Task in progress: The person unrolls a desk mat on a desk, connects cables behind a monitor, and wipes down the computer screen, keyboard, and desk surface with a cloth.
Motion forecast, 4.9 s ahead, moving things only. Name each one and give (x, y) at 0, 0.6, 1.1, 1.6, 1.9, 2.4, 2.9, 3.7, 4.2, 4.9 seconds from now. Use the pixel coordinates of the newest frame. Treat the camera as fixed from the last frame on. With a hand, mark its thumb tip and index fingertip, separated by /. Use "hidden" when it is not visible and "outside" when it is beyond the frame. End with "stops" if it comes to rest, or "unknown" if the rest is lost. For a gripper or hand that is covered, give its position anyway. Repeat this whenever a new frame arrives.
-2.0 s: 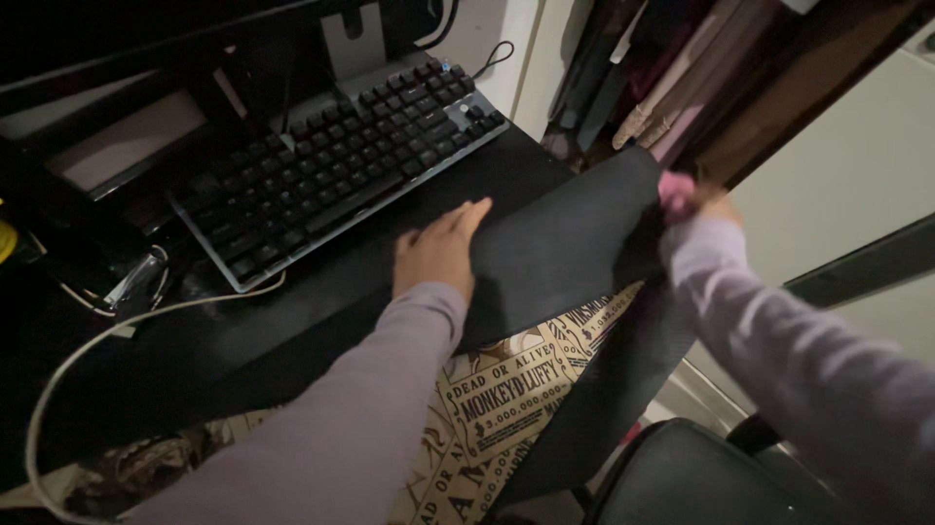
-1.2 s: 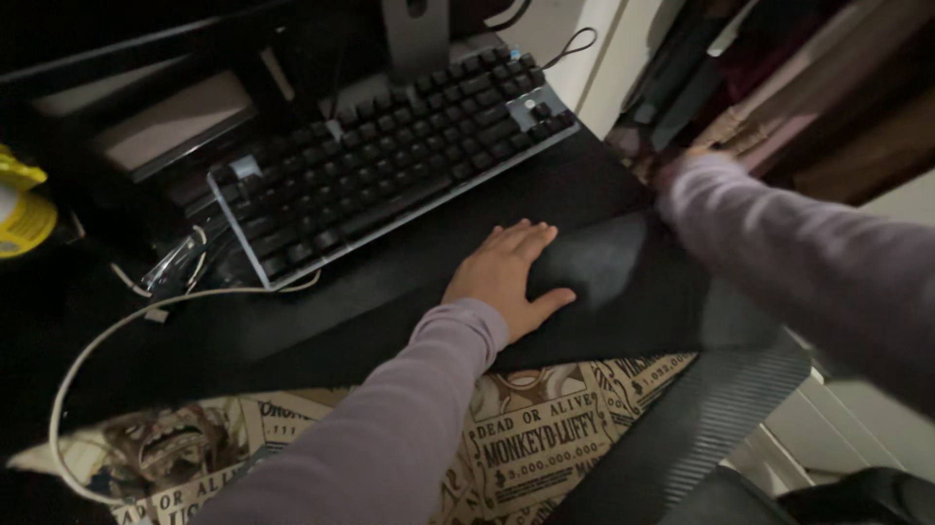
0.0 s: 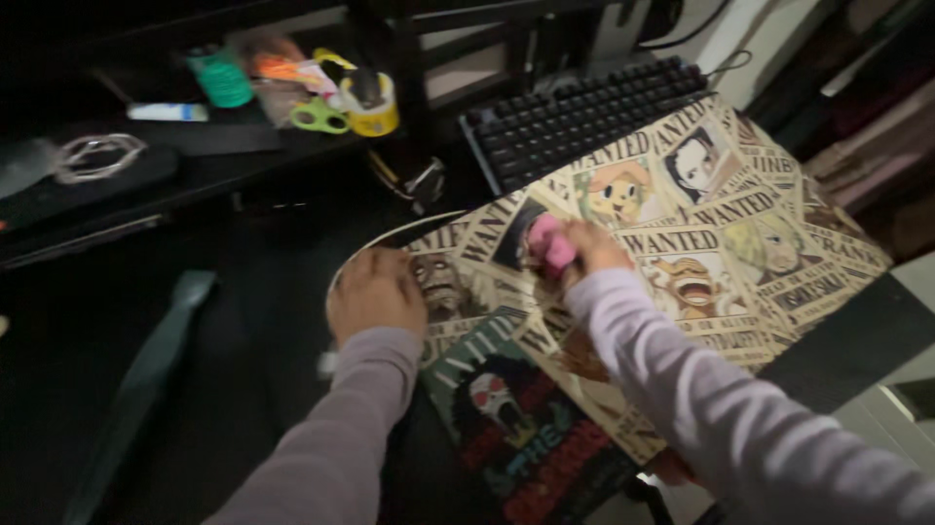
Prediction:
wanted-poster print desk mat: (599, 284) (590, 284) (625, 294) (597, 295) (587, 284) (579, 292) (610, 313) (645, 259) (658, 211) (642, 221)
pink and navy cloth: (548, 245) (606, 272) (509, 301) (577, 324) (614, 366) (682, 368) (715, 368) (712, 269) (738, 276) (850, 248)
left hand: (406, 275)/(404, 261) (383, 274)/(364, 258) (442, 319)/(425, 273) (459, 356)/(424, 289) (434, 296)/(408, 282) (593, 502)/(595, 395) (561, 434)/(568, 408) (665, 305)/(678, 259) (718, 255)/(713, 232) (663, 214)/(645, 207)
right hand: (572, 254)/(562, 228) (586, 299)/(579, 278) (472, 358)/(461, 322) (592, 304)/(575, 317) (578, 400)/(585, 404) (654, 379)/(641, 360) (742, 376)/(723, 375) (706, 291)/(717, 275) (756, 309)/(742, 262) (875, 270)/(868, 242)

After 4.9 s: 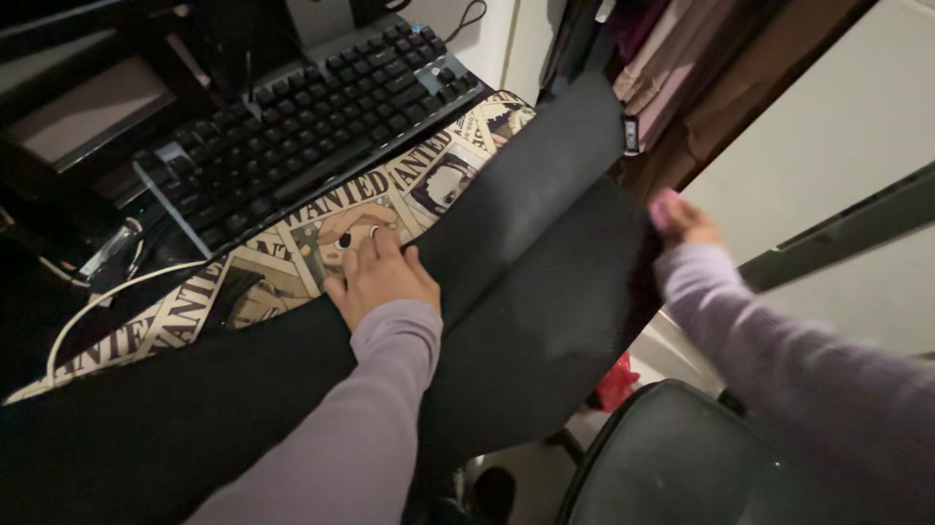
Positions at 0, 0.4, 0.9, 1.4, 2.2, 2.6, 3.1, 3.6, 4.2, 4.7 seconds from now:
wanted-poster print desk mat: (358, 284) (359, 275) (320, 318) (341, 397) (299, 458) (299, 458) (299, 458) (299, 458) (299, 458) (357, 390)
pink and navy cloth: (660, 219) (538, 301) (656, 216) (433, 287) (126, 414) (550, 331) (197, 522) (509, 385) (583, 358) (567, 364)
left hand: (410, 252)/(391, 243) (421, 243)/(398, 234) (415, 263)/(387, 248) (270, 343)/(273, 336) (2, 498)/outside (78, 479)/(59, 438) (143, 486)/(137, 456) (110, 507)/(110, 471) (290, 480)/(277, 417) (517, 498)/(488, 393)
right hand: (685, 241)/(677, 209) (511, 360)/(479, 336) (669, 221)/(668, 193) (430, 278)/(423, 253) (133, 459)/(27, 456) (524, 372)/(547, 323) outside (496, 416)/(506, 386) (555, 368)/(569, 356) (548, 396)/(538, 362)

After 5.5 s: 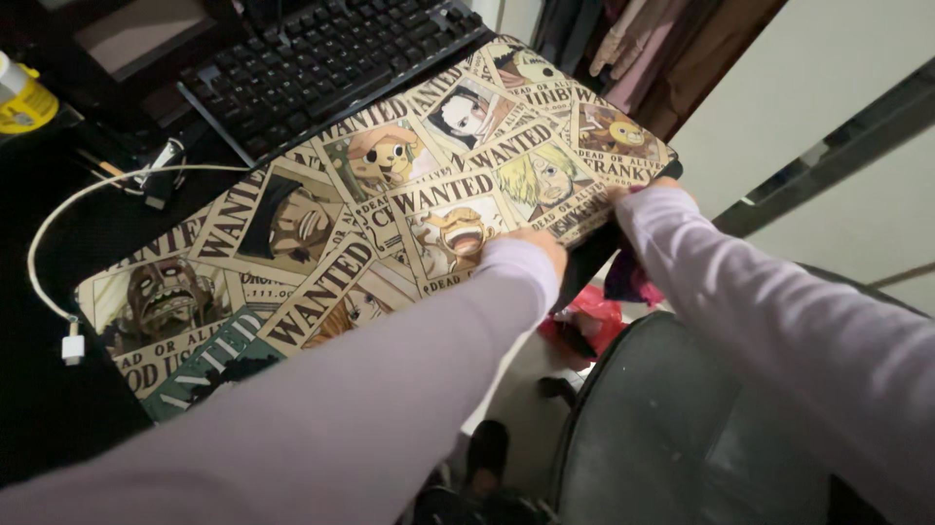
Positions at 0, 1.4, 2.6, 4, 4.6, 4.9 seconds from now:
wanted-poster print desk mat: (402, 219) (409, 252) stops
pink and navy cloth: (631, 274) (284, 252) (641, 121) (477, 40) (533, 84) (546, 96)
black mechanical keyboard: (336, 70) (336, 70) (336, 70) (337, 49) (400, 92) (414, 121)
left hand: (547, 274)/(545, 271) (244, 308)/(185, 272) (479, 120)/(435, 95) (200, 72)/(214, 135) (228, 82)/(247, 163) (253, 139)/(266, 211)
right hand: (623, 205)/(628, 179) (301, 291)/(254, 272) (645, 121)/(649, 112) outside/(450, 9) (525, 23)/(524, 37) (541, 28)/(541, 37)

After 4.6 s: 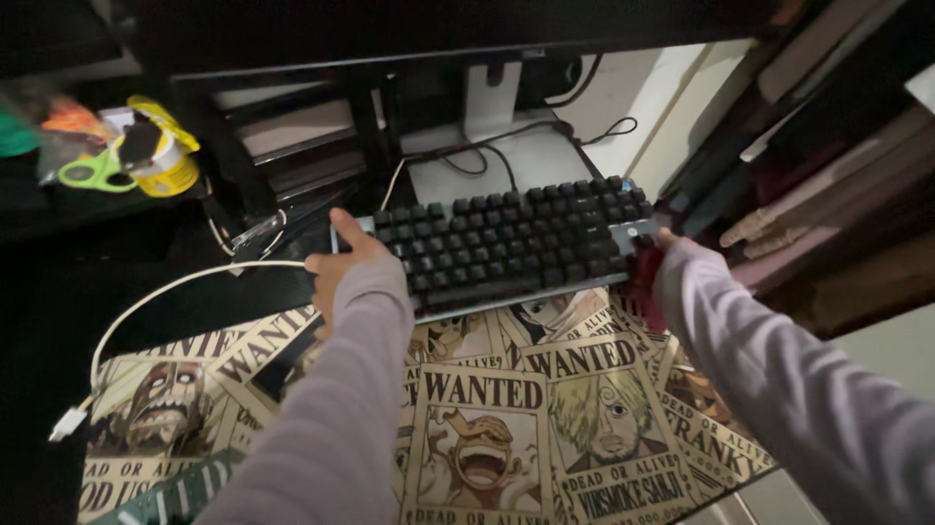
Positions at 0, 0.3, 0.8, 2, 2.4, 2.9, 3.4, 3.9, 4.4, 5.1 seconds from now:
pink and navy cloth: (646, 284) (655, 304) (667, 204) (379, 201) (395, 202) (388, 205) (368, 205) (364, 220) (395, 218) (341, 198)
black mechanical keyboard: (500, 248) (501, 281) (508, 299) stops
white USB cable: (158, 292) (158, 292) (173, 292) (136, 207) (147, 207) (152, 207) (158, 203) (149, 216) (153, 225) (269, 278)
dark-framed eyeglasses: (257, 233) (257, 233) (257, 233) (257, 233) (257, 233) (257, 233) (257, 233) (257, 233) (257, 233) (176, 254)
left hand: (334, 210)/(323, 269) (334, 259)/(318, 318) (361, 271)/(307, 262) (299, 173)/(294, 171) (304, 144)/(295, 150) (298, 148)/(286, 150) (308, 158)/(295, 162) (305, 167)/(293, 169) (313, 182)/(302, 183) (235, 251)/(233, 253)
right hand: (663, 223)/(657, 237) (679, 238)/(675, 245) (678, 169)/(666, 164) (356, 220)/(365, 198) (328, 228)/(337, 194) (297, 240)/(316, 193) (358, 223)/(362, 210) (304, 266)/(294, 248) (397, 234)/(400, 217) (328, 190)/(333, 181)

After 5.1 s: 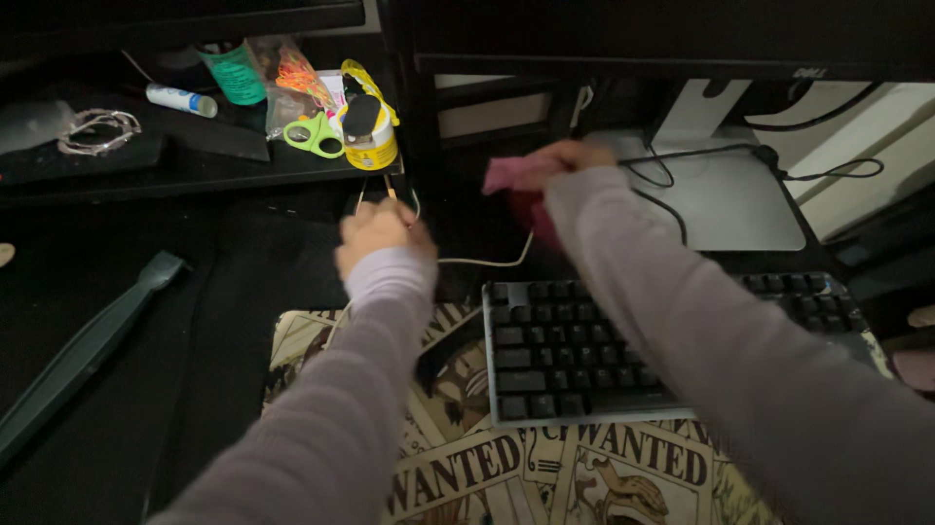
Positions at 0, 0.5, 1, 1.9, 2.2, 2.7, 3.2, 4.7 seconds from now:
pink and navy cloth: (526, 190) (428, 222) (440, 231) (431, 256) (434, 258) (475, 279) (417, 301) (265, 306)
white USB cable: (453, 261) (424, 286) (424, 286) (424, 286) (424, 286) (437, 292) (319, 248) (323, 179)
dark-framed eyeglasses: (343, 220) (305, 213) (275, 218) (283, 207) (310, 210) stops
left hand: (414, 221)/(408, 222) (375, 235)/(370, 223) (359, 206)/(355, 206) (388, 234)/(377, 216) (390, 254)/(387, 234) (469, 357)/(408, 312) (253, 281)/(241, 294) (206, 187)/(189, 197)
right hand: (518, 179)/(520, 168) (432, 236)/(420, 213) (406, 278)/(390, 261) (446, 259)/(440, 244) (441, 239)/(425, 234) (471, 243)/(458, 233) (428, 262)/(422, 244) (289, 276)/(295, 278)

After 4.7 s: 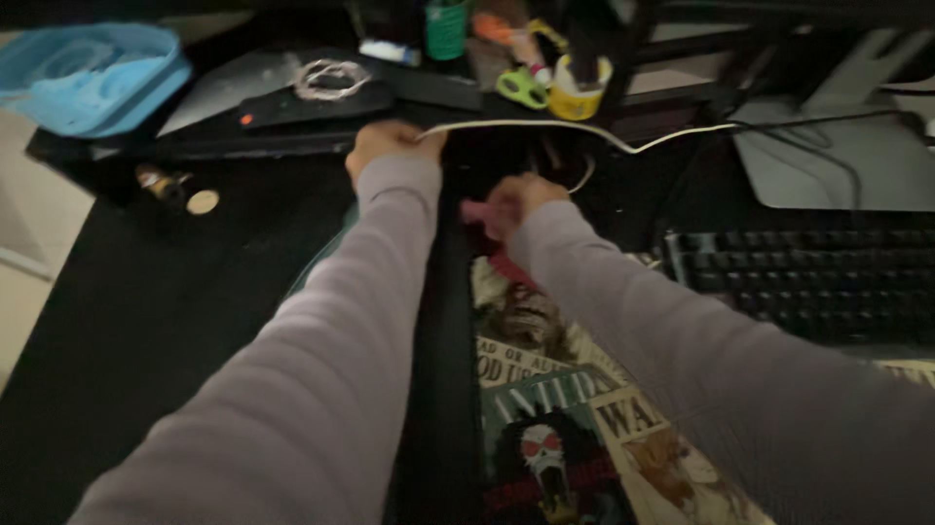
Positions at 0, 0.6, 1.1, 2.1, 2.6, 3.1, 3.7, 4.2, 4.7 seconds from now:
pink and navy cloth: (494, 233) (564, 209) (597, 174) (593, 297) stops
white USB cable: (541, 125) (552, 123) (583, 146) (593, 148) (930, 68) (898, 117) (802, 128) (784, 141) (877, 87)
left hand: (442, 131)/(419, 141) (499, 129)/(499, 175) (444, 144)/(428, 160) (543, 152)/(534, 137) (764, 147)/(752, 150) (823, 143)/(795, 193) (813, 150)/(814, 156) (793, 151)/(792, 172) (789, 88)/(803, 95)
right hand: (486, 217)/(491, 219) (557, 193)/(571, 171) (596, 200)/(601, 175) (633, 198)/(642, 196) (900, 143)/(888, 156) (905, 140)/(886, 149) (883, 128)/(856, 136) (875, 120)/(838, 125) (898, 111)/(872, 94)

